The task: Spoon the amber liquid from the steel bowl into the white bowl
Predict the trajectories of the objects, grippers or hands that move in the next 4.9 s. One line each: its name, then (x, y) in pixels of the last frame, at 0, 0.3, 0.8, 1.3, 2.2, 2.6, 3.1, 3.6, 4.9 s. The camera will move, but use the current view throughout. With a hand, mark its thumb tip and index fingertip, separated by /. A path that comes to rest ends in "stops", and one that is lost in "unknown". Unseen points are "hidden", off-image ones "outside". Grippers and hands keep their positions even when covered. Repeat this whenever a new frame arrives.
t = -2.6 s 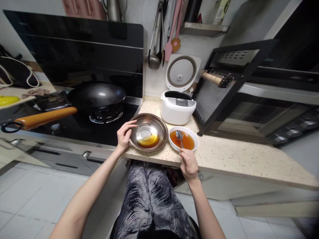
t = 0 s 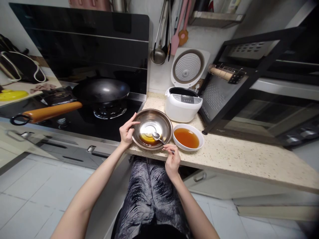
metal spoon: (161, 141) (161, 140) (159, 143) (158, 142) (171, 136) (186, 137) (187, 139) (188, 139) (160, 142)
right hand: (171, 150)/(166, 152) (171, 150)/(166, 151) (171, 150)/(166, 150) (172, 149)/(167, 150) (186, 144)/(181, 144) (200, 147)/(195, 147) (188, 155)/(182, 152) (194, 154)/(189, 151) (172, 149)/(167, 151)

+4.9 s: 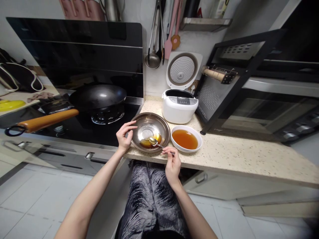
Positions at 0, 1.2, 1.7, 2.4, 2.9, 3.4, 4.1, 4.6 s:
metal spoon: (158, 145) (161, 144) (166, 140) (182, 139) (182, 140) (185, 140) (160, 146) (160, 146)
right hand: (170, 151)/(166, 154) (175, 151)/(170, 152) (180, 146)/(176, 147) (194, 147)/(189, 148) (183, 156)/(177, 153) (187, 155)/(182, 153) (171, 152)/(166, 155) (171, 152)/(166, 155)

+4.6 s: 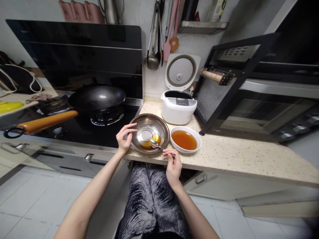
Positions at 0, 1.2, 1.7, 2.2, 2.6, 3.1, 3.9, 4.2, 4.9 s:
metal spoon: (159, 147) (160, 146) (163, 142) (168, 138) (179, 135) (183, 140) (171, 142) (162, 146) (160, 147)
right hand: (170, 153)/(165, 156) (172, 153)/(167, 155) (176, 150)/(171, 151) (180, 145)/(175, 146) (191, 143)/(186, 144) (186, 154)/(180, 153) (183, 153)/(178, 153) (174, 152)/(169, 155) (172, 153)/(168, 155)

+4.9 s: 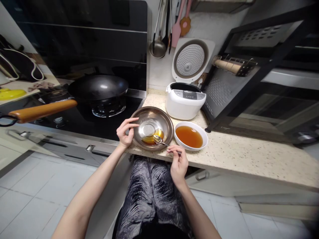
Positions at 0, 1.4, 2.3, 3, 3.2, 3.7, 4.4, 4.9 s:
metal spoon: (162, 143) (167, 137) (188, 137) (186, 138) (189, 138) (167, 141) (163, 143) (162, 142)
right hand: (176, 150)/(171, 152) (182, 146)/(176, 147) (202, 148)/(197, 148) (188, 156)/(179, 153) (193, 153)/(187, 150) (179, 149)/(173, 150) (175, 149)/(170, 150) (173, 150)/(168, 151)

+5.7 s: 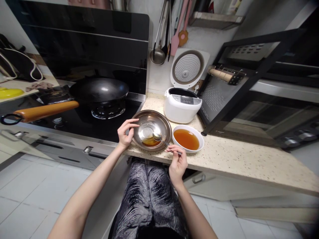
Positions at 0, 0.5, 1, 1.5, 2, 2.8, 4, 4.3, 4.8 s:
metal spoon: (163, 141) (174, 137) (185, 137) (181, 138) (175, 140) (161, 145) (160, 146) (159, 146) (162, 143)
right hand: (176, 150)/(171, 151) (189, 148)/(185, 148) (191, 150)/(186, 148) (180, 157)/(174, 155) (186, 154)/(181, 154) (173, 151)/(168, 153) (173, 154)/(168, 156) (173, 155)/(168, 157) (175, 152)/(170, 153)

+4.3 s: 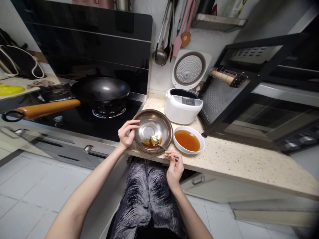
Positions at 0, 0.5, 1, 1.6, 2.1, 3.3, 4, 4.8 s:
metal spoon: (160, 146) (163, 143) (168, 139) (181, 137) (188, 141) (170, 142) (161, 146) (158, 145)
right hand: (174, 155)/(169, 157) (176, 153)/(171, 153) (181, 149)/(177, 149) (197, 147)/(192, 147) (195, 153)/(191, 152) (184, 153)/(179, 153) (172, 153)/(167, 155) (171, 154)/(166, 155)

